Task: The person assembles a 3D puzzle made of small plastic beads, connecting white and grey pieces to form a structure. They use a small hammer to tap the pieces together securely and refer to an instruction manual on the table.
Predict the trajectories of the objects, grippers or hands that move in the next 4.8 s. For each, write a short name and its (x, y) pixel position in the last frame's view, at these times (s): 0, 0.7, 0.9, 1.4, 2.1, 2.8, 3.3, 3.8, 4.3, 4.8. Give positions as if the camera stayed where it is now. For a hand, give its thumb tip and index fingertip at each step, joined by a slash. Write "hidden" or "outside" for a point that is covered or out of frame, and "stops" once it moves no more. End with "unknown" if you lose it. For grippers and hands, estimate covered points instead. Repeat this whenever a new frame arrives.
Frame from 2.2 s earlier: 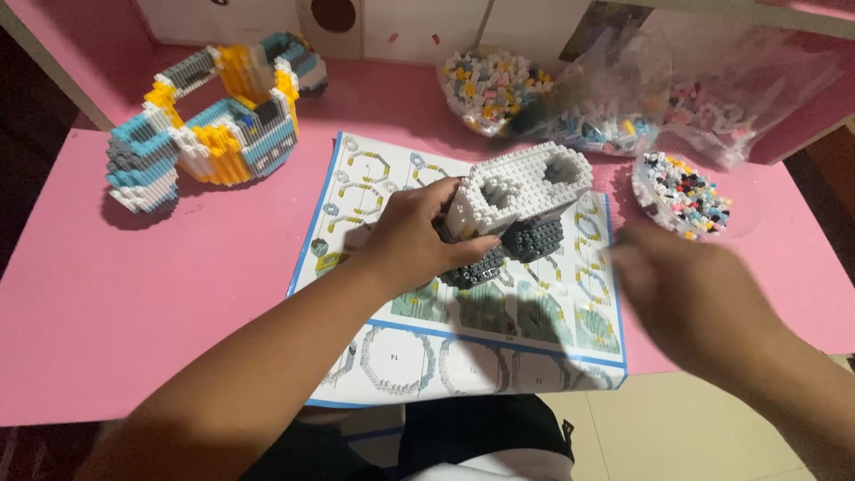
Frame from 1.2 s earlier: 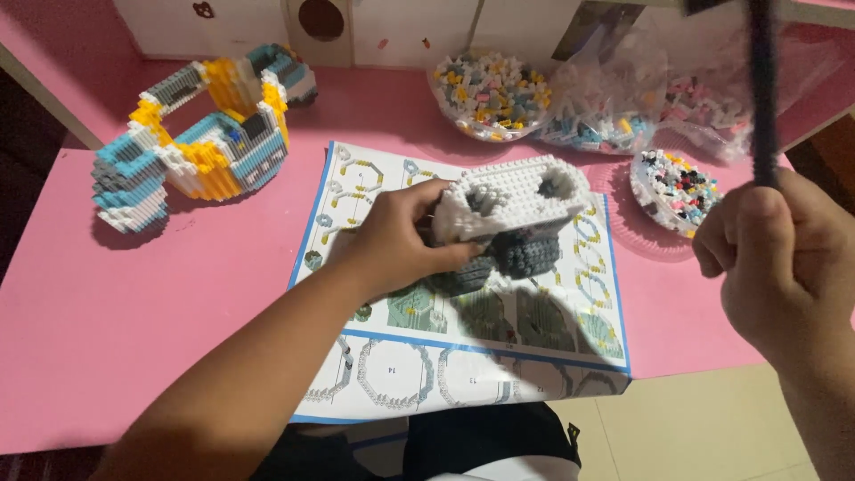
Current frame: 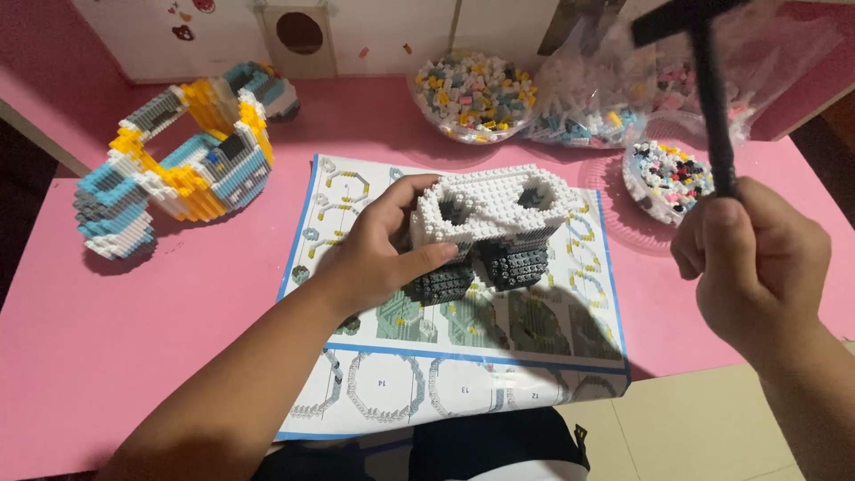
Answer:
white and grey bead structure with two legs: (492, 230) (487, 226) (482, 230) (481, 233) (477, 231) (477, 232) (476, 235) (475, 236) stops
small black hammer: (715, 127) (813, 172) (580, 215) (579, 204) (583, 184) (583, 169) (555, 225) (631, 155) (561, 211) (558, 194)
left hand: (454, 247)/(443, 187) (450, 248)/(441, 182) (454, 252)/(438, 181) (456, 255)/(424, 180) (453, 263)/(423, 183) (450, 265)/(423, 190) (451, 265)/(422, 184) (443, 268)/(419, 195) (444, 276)/(422, 197) (446, 279)/(428, 198)
right hand: (722, 201)/(709, 265) (796, 256)/(774, 302) (664, 269)/(673, 284) (634, 251)/(677, 276) (647, 247)/(676, 270) (623, 245)/(627, 247) (641, 257)/(638, 244) (672, 242)/(712, 268) (652, 247)/(653, 246) (608, 256)/(631, 265)

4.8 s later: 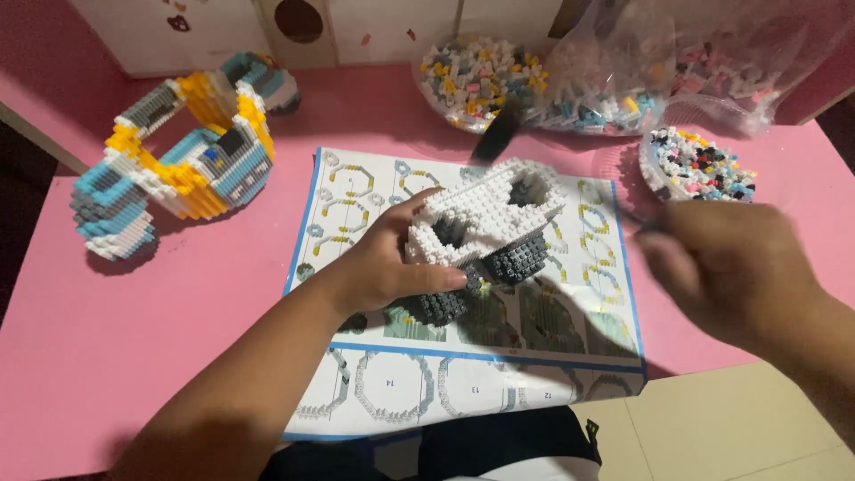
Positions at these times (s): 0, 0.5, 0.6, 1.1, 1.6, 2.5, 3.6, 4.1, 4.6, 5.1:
white and grey bead structure with two legs: (482, 234) (485, 233) (485, 232) (486, 231) (463, 232) (463, 236) (493, 241) (490, 254) (489, 262) (489, 241)
small black hammer: (574, 184) (545, 215) (601, 160) (839, 122) (686, 223) (579, 235) (538, 146) stops
left hand: (457, 275)/(437, 189) (458, 275)/(445, 189) (457, 273)/(448, 194) (460, 271)/(437, 185) (383, 176)/(420, 186) (393, 210)/(401, 192) (462, 224)/(440, 252) (457, 237)/(418, 271) (447, 243)/(446, 256) (480, 241)/(485, 241)
right hand: (628, 251)/(651, 259) (649, 242)/(669, 250) (651, 242)/(680, 252) (787, 225)/(775, 276) (690, 280)/(668, 325) (614, 272)/(617, 262) (526, 228)/(554, 251) (517, 248)/(562, 261) (538, 241)/(543, 267) (506, 277)/(518, 254)

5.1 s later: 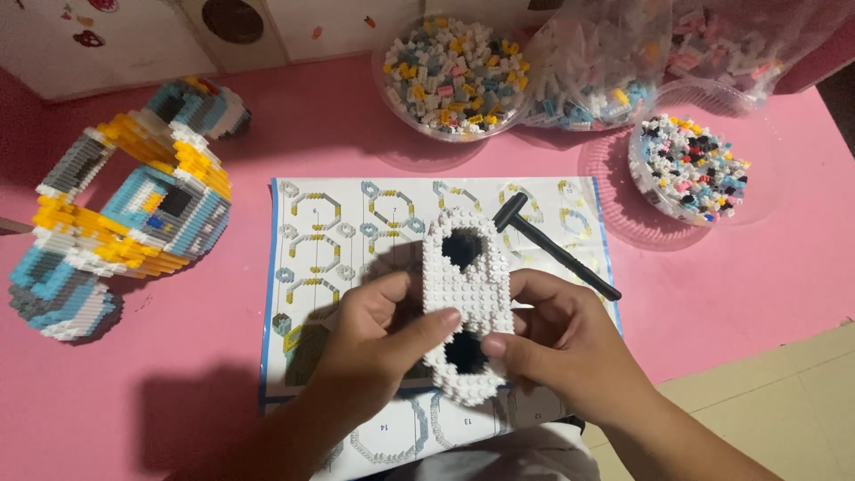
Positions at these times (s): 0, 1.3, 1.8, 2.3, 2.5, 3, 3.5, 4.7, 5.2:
white and grey bead structure with two legs: (466, 303) (424, 299) (422, 310) (421, 316) (422, 315) (439, 300) (451, 280) (443, 294) (442, 291)
left hand: (457, 312)/(462, 305) (415, 281)/(411, 251) (412, 275)/(410, 262) (416, 278)/(416, 261) (412, 275)/(414, 263) (423, 330)/(437, 320) (346, 286)/(360, 301) (401, 281)/(408, 318) (406, 282)/(400, 314)
right hand: (486, 340)/(498, 310) (434, 266)/(435, 250) (439, 271)/(438, 252) (431, 287)/(434, 263) (430, 278)/(438, 265) (503, 322)/(490, 265) (488, 246)/(479, 249) (473, 270)/(477, 291) (470, 269)/(496, 289)

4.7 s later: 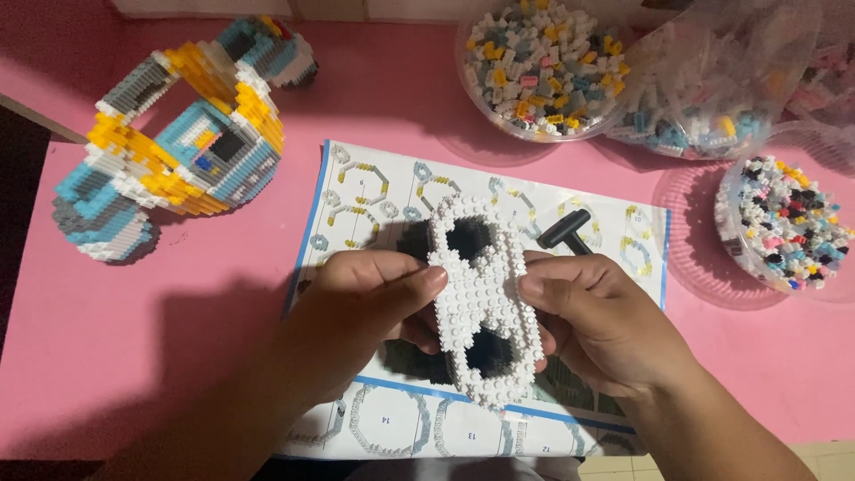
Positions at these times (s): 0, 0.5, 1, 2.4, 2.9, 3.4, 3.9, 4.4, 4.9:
white and grey bead structure with two legs: (481, 301) (480, 298) (482, 293) (476, 355) (482, 358) (484, 363) (485, 372) stops
left hand: (440, 278)/(439, 318) (444, 279)/(430, 310) (448, 287)/(432, 311) (447, 314)/(451, 343) (449, 320)/(439, 353) (454, 320)/(443, 349) (470, 325)/(434, 364) (466, 318)/(465, 346) (488, 318)/(456, 330)
right hand: (518, 283)/(517, 306) (515, 281)/(539, 308) (512, 284)/(529, 313) (534, 294)/(498, 295) (516, 302)/(489, 316) (514, 307)/(491, 323) (508, 315)/(489, 329) (505, 317)/(499, 327) (512, 312)/(502, 326)

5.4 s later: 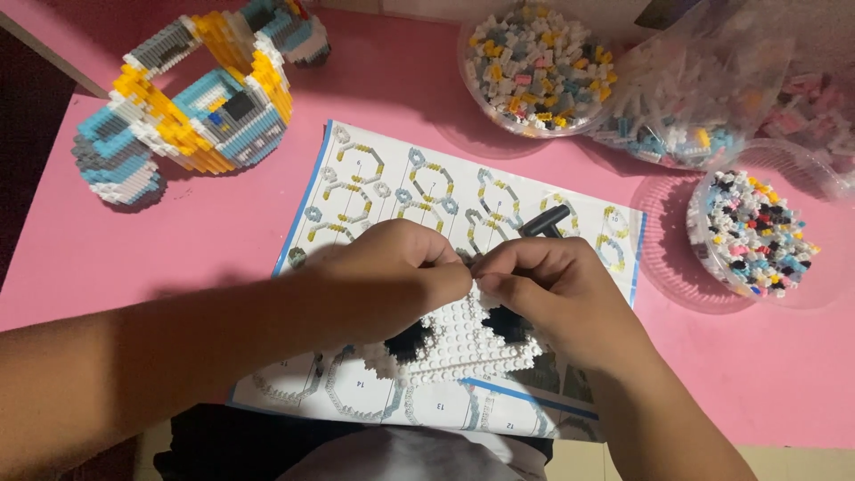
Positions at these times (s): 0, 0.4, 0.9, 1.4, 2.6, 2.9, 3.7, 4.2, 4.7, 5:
white and grey bead structure with two legs: (454, 331) (454, 332) (452, 325) (458, 323) (432, 278) (440, 272) (448, 286) (446, 315) (453, 273) (446, 283)
small black hammer: (550, 230) (550, 230) (550, 230) (550, 230) (550, 230) (550, 230) (550, 230) (606, 286) (596, 290) (575, 296)
left hand: (461, 279)/(440, 303) (479, 284)/(458, 310) (450, 254)/(451, 289) (453, 279)/(449, 299) (338, 293)/(370, 258) (434, 371)/(417, 280) (384, 298)/(418, 230) (324, 324)/(428, 285) (399, 311)/(388, 234) (360, 272)/(381, 218)
right hand: (486, 282)/(479, 297) (479, 279)/(477, 297) (494, 271)/(475, 286) (521, 236)/(479, 273) (496, 316)/(481, 312) (457, 360)/(464, 308) (605, 337)/(643, 310) (638, 336)/(652, 331) (611, 328)/(639, 317) (502, 291)/(528, 244)

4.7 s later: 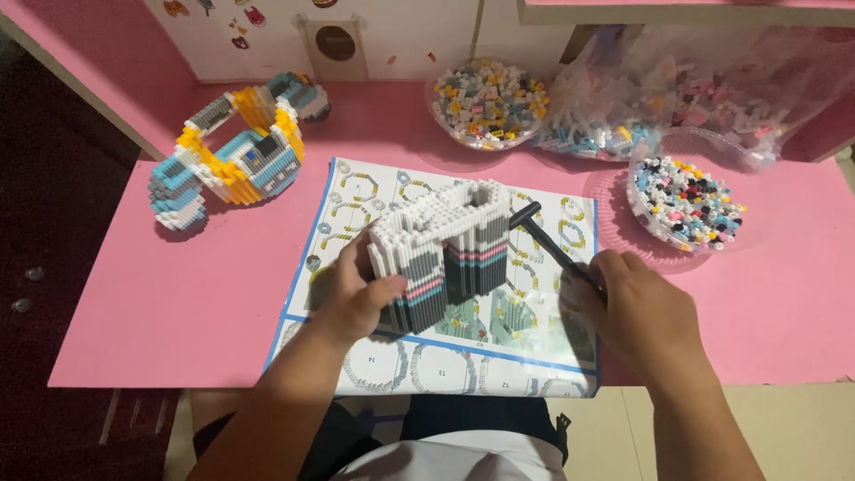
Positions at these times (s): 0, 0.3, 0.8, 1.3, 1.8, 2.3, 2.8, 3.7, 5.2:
white and grey bead structure with two legs: (441, 254) (431, 248) (433, 238) (432, 236) (429, 236) (425, 239) (416, 241) (426, 237) (427, 237)
small black hammer: (558, 254) (517, 226) hidden hidden hidden hidden hidden (559, 253) (566, 226)
left hand: (398, 281)/(387, 233) (366, 255)/(379, 218) (420, 203)/(425, 182) (419, 202)/(426, 188) (415, 204)/(418, 178) (410, 202)/(414, 170) (407, 203)/(414, 180) (408, 258)/(411, 250) (312, 187)/(395, 195)
right hand: (577, 284)/(600, 274) (468, 235)/(474, 188) (444, 193)/(439, 181) (446, 189)/(441, 188) (438, 196)/(435, 184) (423, 202)/(418, 187) (422, 198)/(416, 187) (563, 283)/(591, 273) (464, 307)/(523, 287)

